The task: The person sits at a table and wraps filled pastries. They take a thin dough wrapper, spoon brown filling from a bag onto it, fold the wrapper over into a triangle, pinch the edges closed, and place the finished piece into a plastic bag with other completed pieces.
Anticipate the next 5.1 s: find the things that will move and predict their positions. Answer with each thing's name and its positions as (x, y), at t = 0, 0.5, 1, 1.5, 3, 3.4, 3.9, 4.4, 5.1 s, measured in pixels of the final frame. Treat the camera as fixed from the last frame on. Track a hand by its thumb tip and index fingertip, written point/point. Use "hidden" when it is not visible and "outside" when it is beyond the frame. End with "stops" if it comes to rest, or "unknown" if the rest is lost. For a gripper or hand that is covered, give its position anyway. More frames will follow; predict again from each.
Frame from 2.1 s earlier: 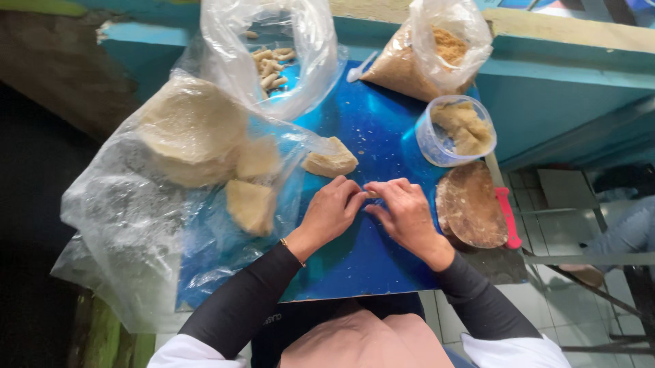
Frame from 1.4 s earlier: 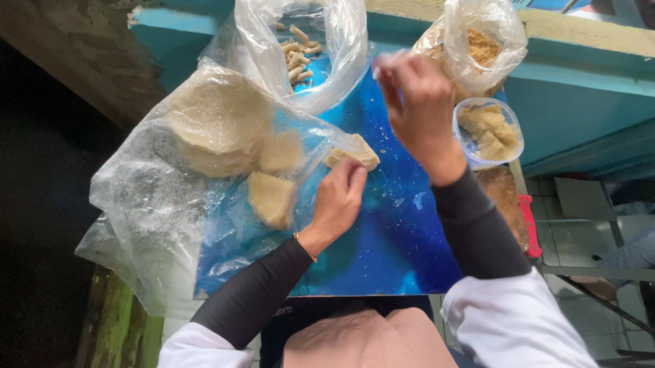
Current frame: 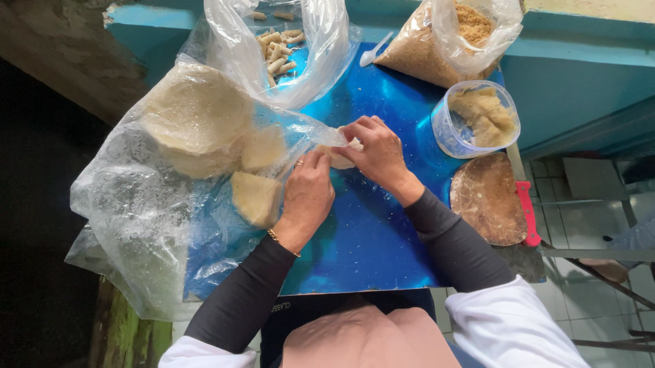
thin dough wrapper: (351, 142) (346, 140) (344, 134) (404, 130) (388, 210) (390, 210) (384, 211) (383, 217) (380, 216)
left hand: (324, 174)/(327, 158) (321, 176)/(323, 148) (321, 176)/(322, 151) (320, 181)/(323, 153) (367, 226)/(363, 220) (368, 225)/(365, 220) (365, 227)/(361, 223) (365, 233)/(360, 228) (365, 233)/(358, 228)
right hand: (338, 147)/(346, 139) (335, 146)/(344, 138) (355, 125)/(352, 128) (420, 127)/(415, 126) (524, 114)/(508, 108) (488, 104)/(474, 96) (481, 115)/(475, 116) (418, 209)/(401, 199) (407, 219)/(379, 202)

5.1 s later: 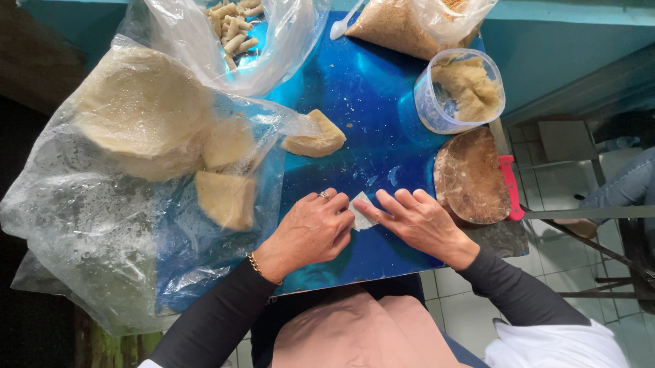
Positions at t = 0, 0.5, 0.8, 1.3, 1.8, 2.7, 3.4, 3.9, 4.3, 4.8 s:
thin dough wrapper: (361, 212) (365, 215) (364, 214) (364, 212) (365, 203) (366, 206) (371, 223) (373, 222) (375, 220) (367, 218)
small white plastic spoon: hidden hidden hidden hidden hidden outside (397, 203) (394, 221) (393, 220) (481, 86)
left hand: (347, 231)/(339, 226) (346, 233)/(340, 230) (346, 233)/(339, 232) (344, 230)/(338, 228) (349, 222)/(339, 220) (350, 222)/(342, 220) (352, 221)/(362, 211) (358, 240)/(374, 224) (361, 243)/(377, 226) (351, 220)/(348, 219)
right hand: (390, 211)/(359, 196) (396, 197)/(365, 187) (437, 165)/(421, 147) (467, 142)/(463, 121) outside outside (434, 193)/(424, 192) (426, 228)/(421, 221) (429, 228)/(423, 222) (537, 83)/(526, 78)

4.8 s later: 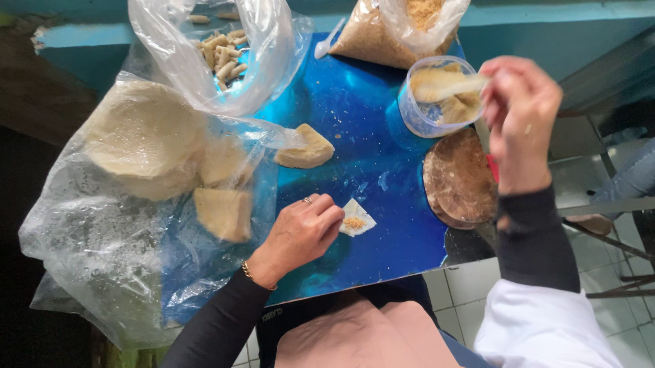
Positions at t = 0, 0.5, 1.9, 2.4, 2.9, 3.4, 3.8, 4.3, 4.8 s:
thin dough wrapper: (355, 219) (349, 216) (353, 218) (357, 217) (357, 212) (356, 212) (353, 207) stops
left hand: (338, 222)/(335, 221) (326, 225)/(319, 218) (335, 225)/(331, 217) (344, 226)/(340, 221) (351, 232)/(349, 226) (351, 217)/(347, 215) (348, 216)/(343, 211) (348, 209)/(345, 208) (348, 210)/(345, 207)
right hand: (501, 80)/(490, 76) (415, 74)/(415, 60) (368, 231)/(369, 216) (365, 226)/(367, 217) (361, 235)/(362, 218) (362, 219)/(364, 213) (357, 219)/(357, 212) (357, 214)/(360, 208) (355, 213)/(357, 201)

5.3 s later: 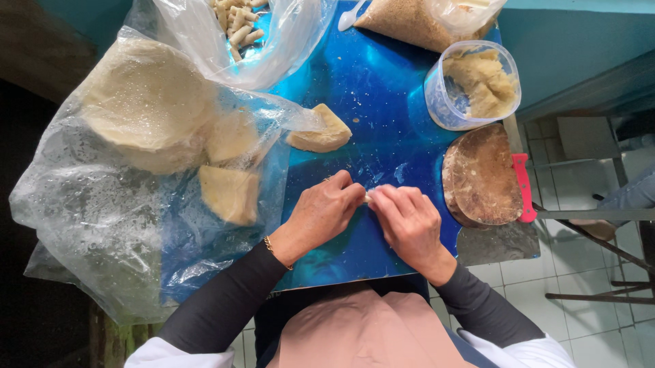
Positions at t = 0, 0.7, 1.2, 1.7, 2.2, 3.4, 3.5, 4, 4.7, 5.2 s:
thin dough wrapper: (368, 197) (326, 87) hidden hidden hidden hidden hidden hidden hidden hidden
thin dough wrapper: hidden hidden hidden (322, 129) (316, 125) (367, 215) (370, 211) (375, 202) (367, 208) (369, 208)
left hand: (360, 201)/(358, 198) (330, 185)/(335, 179) (323, 190)/(324, 185) (316, 175)/(315, 155) (301, 175)/(304, 140) (354, 213)/(354, 209) (353, 217)/(353, 213) (350, 209)/(353, 205) (348, 214)/(345, 211) (347, 215)/(346, 212)
right hand: (373, 205)/(371, 193) (340, 94)/(337, 74) (313, 140)/(317, 131) (318, 130)/(325, 122) (308, 132)/(314, 122) (383, 228)/(373, 219) (387, 224)/(376, 213) (468, 116)/(469, 108) (395, 208)/(364, 190) (397, 203)/(364, 197)

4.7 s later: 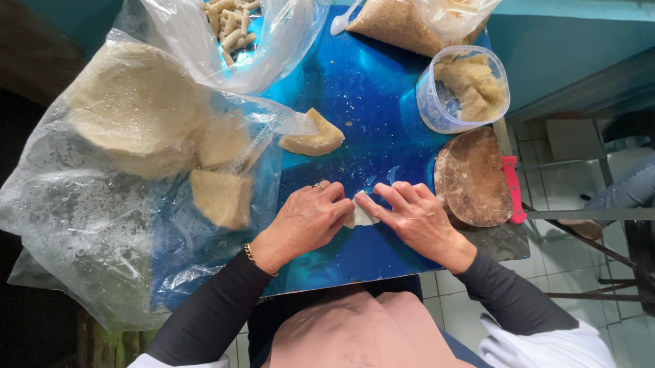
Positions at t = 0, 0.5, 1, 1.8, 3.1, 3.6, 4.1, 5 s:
thin dough wrapper: (361, 212) (363, 212) (365, 213) (366, 208) (367, 203) (367, 207) (368, 219) (374, 222)
small white plastic spoon: hidden hidden hidden hidden outside outside (399, 196) (385, 218)
left hand: (342, 218)/(340, 215) (342, 220)/(340, 216) (341, 219)/(338, 217) (342, 217)/(341, 214) (346, 210)/(347, 205) (346, 212)/(346, 209) (351, 218)/(353, 208) (356, 237)/(358, 229)
right hand: (389, 212)/(358, 194) (391, 207)/(358, 202) (396, 201)/(370, 198) (469, 144)/(472, 113) outside outside (436, 190)/(426, 189) (421, 229)/(413, 222)

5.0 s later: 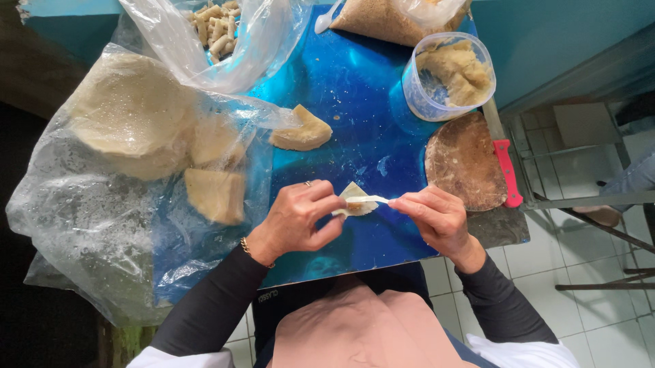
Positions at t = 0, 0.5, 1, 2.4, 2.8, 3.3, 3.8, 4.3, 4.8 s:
thin dough wrapper: (356, 201) (355, 202) (341, 199) (348, 198) (349, 197) (348, 196) (346, 196) (349, 191) (348, 191)
small white plastic spoon: (368, 199) (375, 188) outside hidden hidden hidden hidden hidden hidden
left hand: (338, 217)/(340, 209) (332, 204)/(329, 203) (320, 196)/(313, 193) (337, 204)/(329, 194) (338, 204)/(335, 193) (338, 205)/(335, 194) (336, 208)/(336, 200) (343, 212)/(341, 207) (344, 203)/(343, 199)
right hand: (405, 208)/(395, 200) (412, 188)/(405, 182) outside (365, 202)/(371, 196) (366, 202)/(372, 201) (364, 202)/(366, 194) (362, 210)/(355, 198) (351, 214)/(356, 198) (353, 200)/(359, 194)

